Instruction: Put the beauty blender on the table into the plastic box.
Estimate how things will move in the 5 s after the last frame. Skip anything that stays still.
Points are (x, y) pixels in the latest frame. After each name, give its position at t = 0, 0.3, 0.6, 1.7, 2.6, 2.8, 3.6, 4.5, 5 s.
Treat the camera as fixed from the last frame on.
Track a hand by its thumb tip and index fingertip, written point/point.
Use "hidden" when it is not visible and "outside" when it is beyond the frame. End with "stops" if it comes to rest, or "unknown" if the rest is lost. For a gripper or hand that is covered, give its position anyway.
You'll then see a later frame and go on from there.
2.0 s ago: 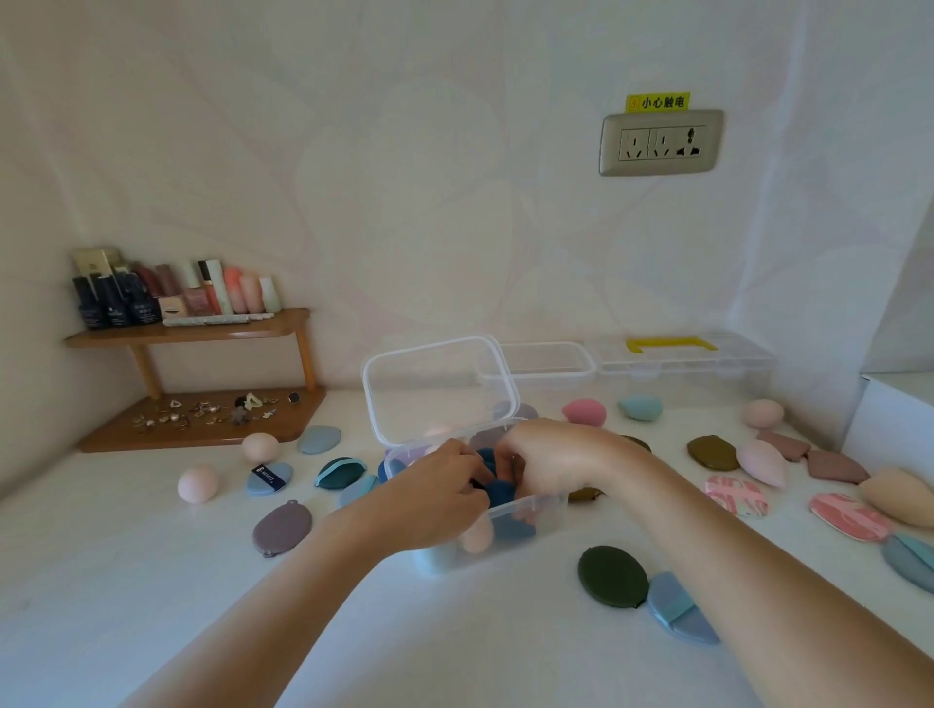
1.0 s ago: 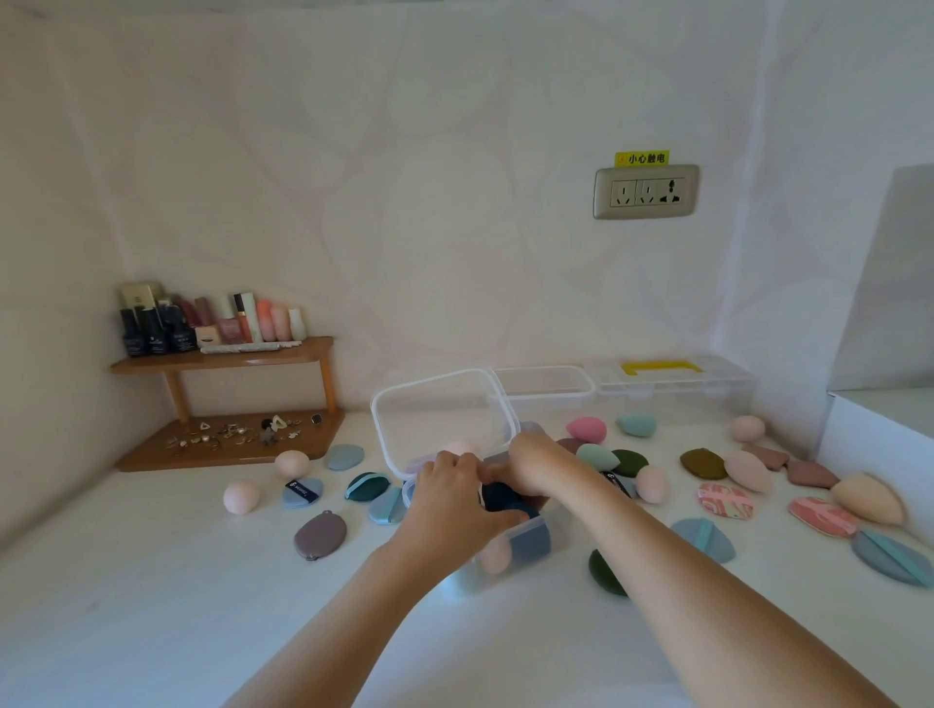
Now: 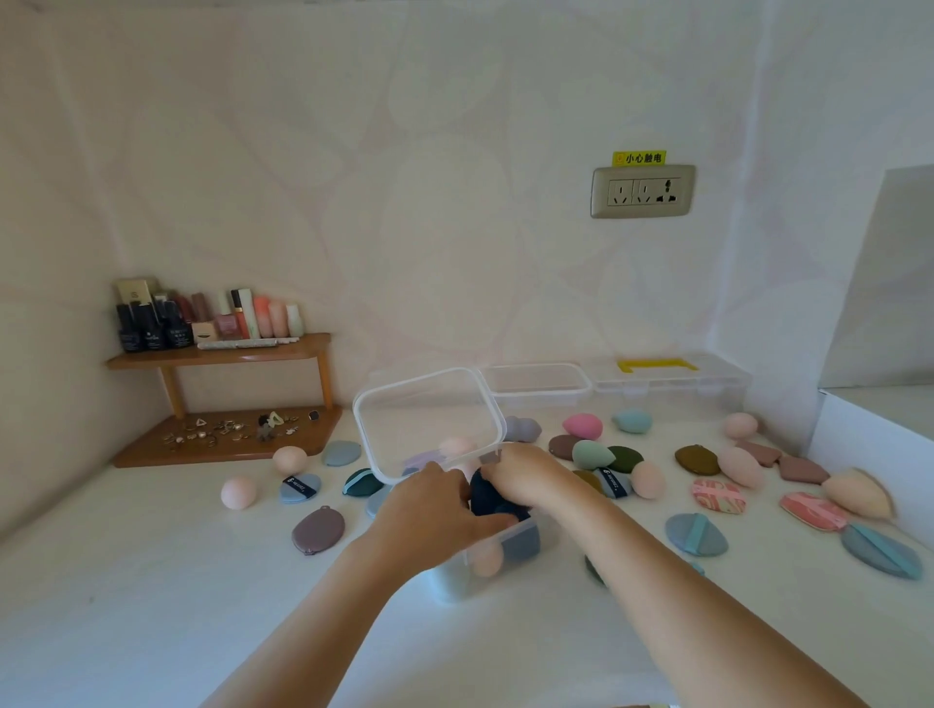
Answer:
pale pink beauty blender: (648, 480) (648, 480) (648, 480) (600, 436) (533, 528) (537, 531) (565, 522) stops
light pink teardrop beauty blender: (740, 466) (740, 466) (740, 466) (740, 466) (740, 466) (740, 466) (734, 463) (619, 482) (541, 495)
left hand: (521, 510)/(467, 515) (519, 514)/(480, 449) (518, 512)/(486, 473) (517, 514)/(524, 510) (514, 519)/(507, 511) (512, 519)/(513, 513) (539, 504)/(553, 509) (539, 514)/(558, 510) (543, 512)/(531, 490)
right hand: (491, 464)/(493, 480) (490, 481)/(479, 483) (498, 486)/(483, 479) (606, 422)/(584, 407) (519, 505)/(521, 498) (532, 532)/(511, 521) (734, 461)/(735, 438) (543, 476)/(538, 491) (527, 489)/(516, 482)

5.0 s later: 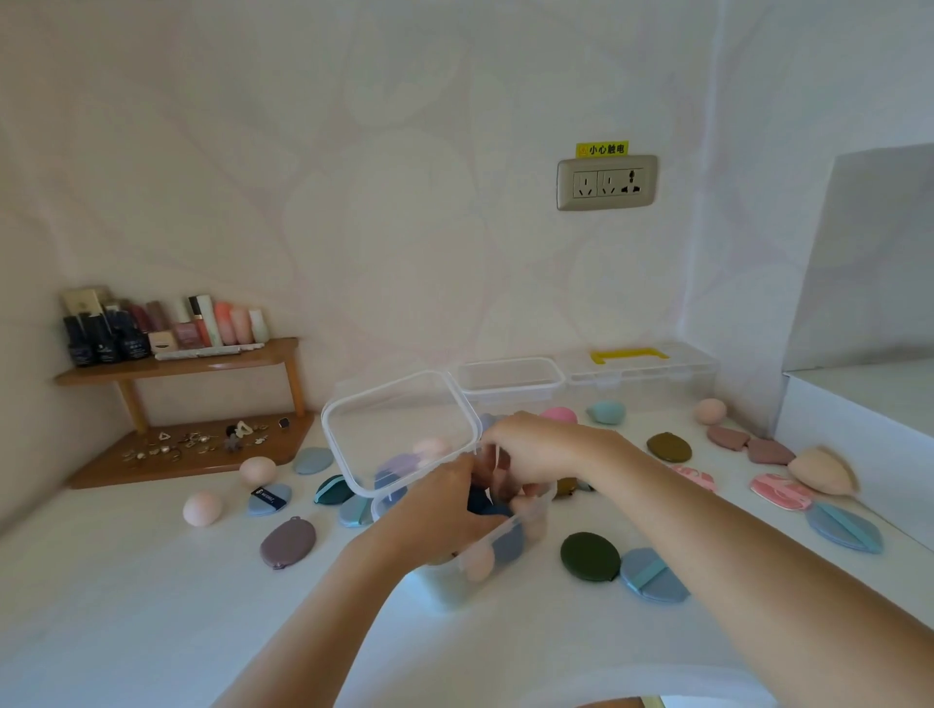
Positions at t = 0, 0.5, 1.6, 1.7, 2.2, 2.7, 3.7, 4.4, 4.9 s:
clear plastic box with hinged lid: (470, 543) (470, 543) (470, 543) (470, 543) (470, 543) (470, 543) (470, 543) (470, 543) (481, 524)
light pink teardrop beauty blender: (514, 493) (539, 486) stops
peach beauty blender: (709, 412) hidden (542, 412) (514, 432) (506, 463) hidden hidden (505, 467) (505, 467)
left hand: (516, 510)/(504, 489) (530, 506)/(515, 484) (526, 496)/(530, 472) (522, 500)/(528, 471) (530, 510)/(526, 479) (526, 499)/(531, 486) (532, 501)/(534, 493) (391, 415)/(347, 388) (372, 377)/(416, 401)
right hand: (500, 488)/(490, 481) (668, 407)/(676, 394) (538, 433)/(530, 400) (506, 453)/(500, 420) (528, 449)/(518, 464) (514, 449)/(511, 453) (516, 459)/(523, 472) (510, 455)/(509, 425) (515, 453)/(503, 432)

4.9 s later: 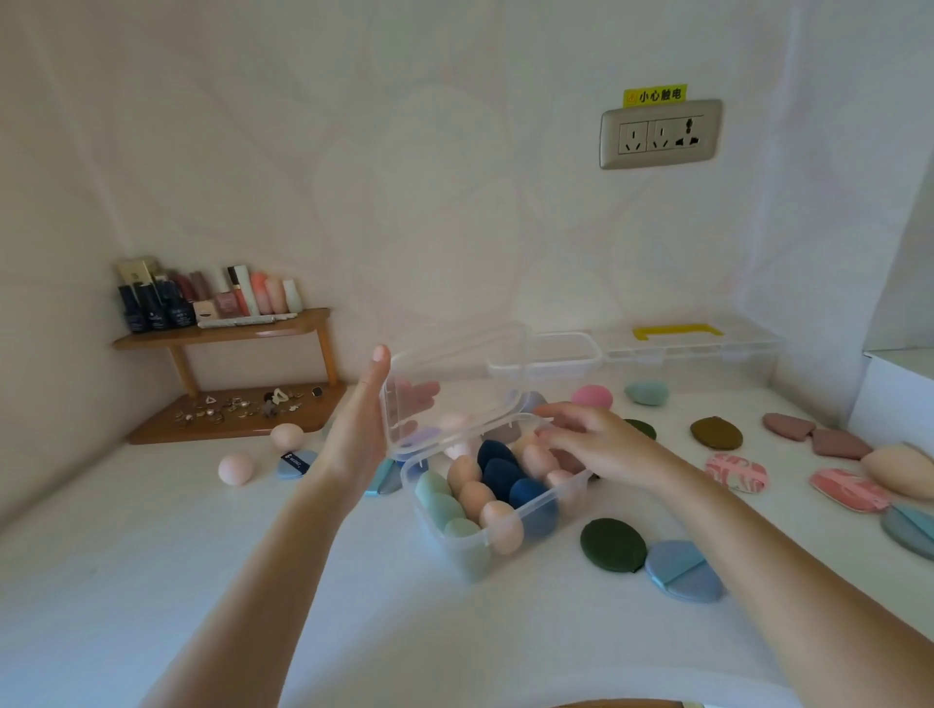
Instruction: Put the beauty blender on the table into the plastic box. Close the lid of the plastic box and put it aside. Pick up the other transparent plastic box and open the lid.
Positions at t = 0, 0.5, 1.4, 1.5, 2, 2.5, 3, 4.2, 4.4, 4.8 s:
clear plastic box with hinged lid: (495, 502) (493, 505) (487, 487) (479, 445) (412, 350) (428, 376) stops
second clear plastic box with hinged lid: (544, 366) (544, 366) (544, 366) (544, 366) (544, 366) (544, 366) (544, 366) (558, 308) (516, 355) (445, 491)
left hand: (383, 345)/(431, 372) (544, 521)/(480, 417) (528, 522)/(480, 406) (512, 489)/(471, 359) (405, 384)/(426, 304) (420, 403)/(447, 348) (496, 373)/(505, 319) (553, 310)/(560, 282) (527, 356)/(547, 332) (472, 510)/(486, 468)
right hand: (538, 431)/(527, 409) (540, 425)/(520, 432) (543, 497)/(530, 387) (550, 464)/(535, 373) (565, 448)/(578, 397) (565, 453)/(580, 396) (588, 406)/(603, 377) (603, 375)/(620, 348) (565, 400)/(607, 323) (463, 554)/(523, 404)

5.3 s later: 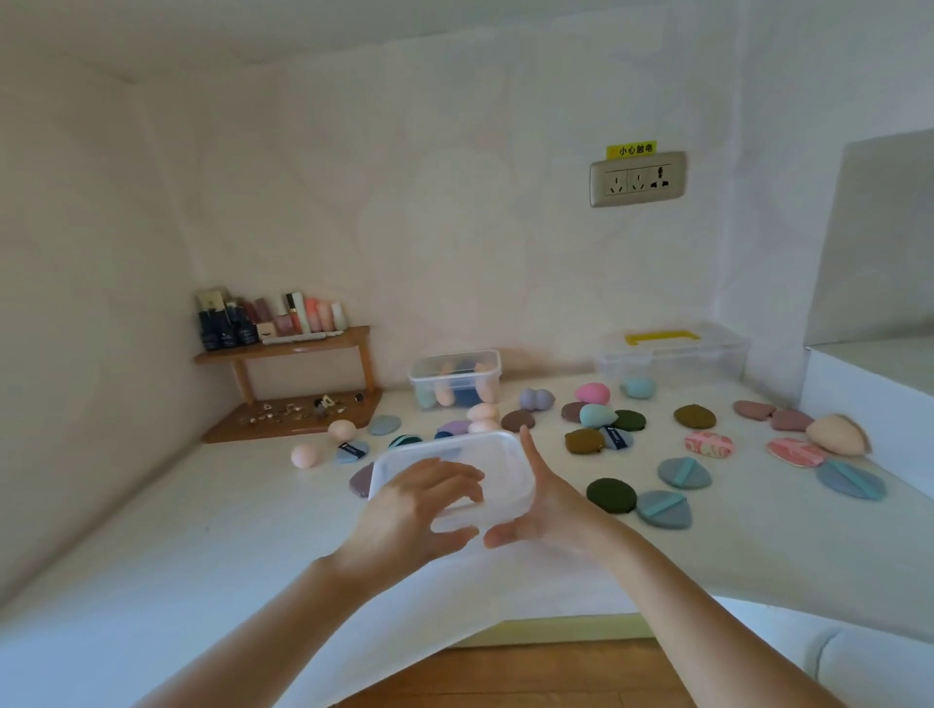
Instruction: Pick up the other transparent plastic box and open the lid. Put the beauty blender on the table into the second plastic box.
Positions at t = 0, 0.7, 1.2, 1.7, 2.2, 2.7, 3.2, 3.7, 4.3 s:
second clear plastic box with hinged lid: (452, 496) (457, 490) (454, 489) (455, 489) (440, 502) (433, 504) (434, 505) (426, 493) (435, 473)
left hand: (474, 544)/(479, 503) (443, 530)/(436, 483) (436, 505)/(430, 487) (429, 505)/(444, 468) (428, 490)/(434, 469) (356, 348)/(347, 353) (358, 419)/(367, 418) (395, 519)/(383, 518) (386, 510)/(380, 520)
right hand: (482, 534)/(497, 419) (475, 523)/(473, 429) (542, 517)/(536, 502) (534, 517)/(507, 475) (477, 486)/(472, 447) (488, 458)/(487, 451) (493, 458)/(481, 466) (495, 426)/(484, 445) (487, 421)/(490, 427)

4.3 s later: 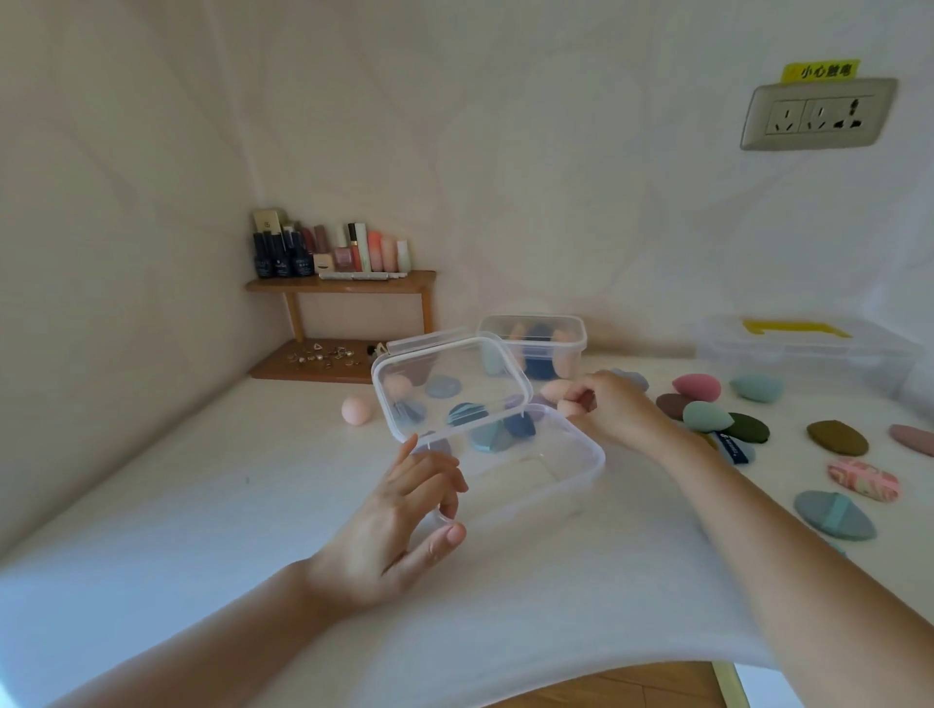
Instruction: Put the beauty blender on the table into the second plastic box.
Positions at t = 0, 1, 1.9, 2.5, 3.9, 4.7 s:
soft pink beauty blender: (572, 407) (482, 472) (476, 484) (474, 489) (488, 507) (483, 494)
peach beauty blender: (556, 390) (556, 390) (562, 385) (491, 451) (471, 475) (471, 466)
peach-pink beauty blender: (358, 410) (358, 410) (358, 410) (358, 410) (358, 410) (458, 376)
left hand: (461, 509)/(448, 515) (495, 491)/(474, 450) (506, 508)/(482, 475) (510, 506)/(478, 493) (351, 372)/(346, 372) (462, 384)/(464, 360)
right hand: (573, 404)/(575, 412) (486, 482)/(467, 471) (562, 385)/(558, 393) (491, 466)/(475, 446) (492, 520)/(453, 469) (483, 503)/(450, 460)

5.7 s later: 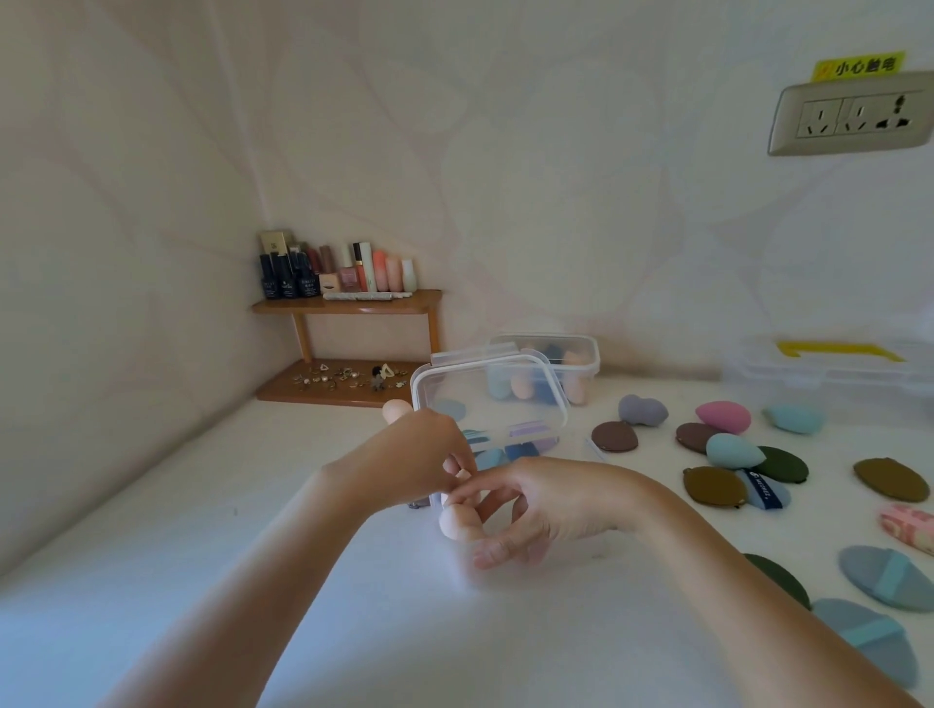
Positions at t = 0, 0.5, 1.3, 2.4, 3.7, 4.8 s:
second clear plastic box with hinged lid: (525, 523) (525, 523) (549, 505) (556, 511) (551, 518) (551, 518)
soft pink beauty blender: (471, 552) (475, 552) (490, 538) (498, 545) stops
peach beauty blender: (461, 521) (461, 519) (482, 502) (489, 513) (489, 513) hidden
peach egg-shaped beauty blender: (397, 412) (397, 412) (397, 412) (514, 438) (522, 470) (613, 490)
left hand: (470, 480)/(484, 464) (453, 470)/(462, 465) (390, 405)/(388, 396) (524, 454)/(514, 429) (522, 483)/(522, 444) (618, 483)/(633, 467)
right hand: (470, 555)/(441, 497) (469, 549)/(446, 495) (493, 540)/(465, 486) (506, 500)/(506, 497) (524, 470)/(517, 454) (901, 447)/(853, 437)

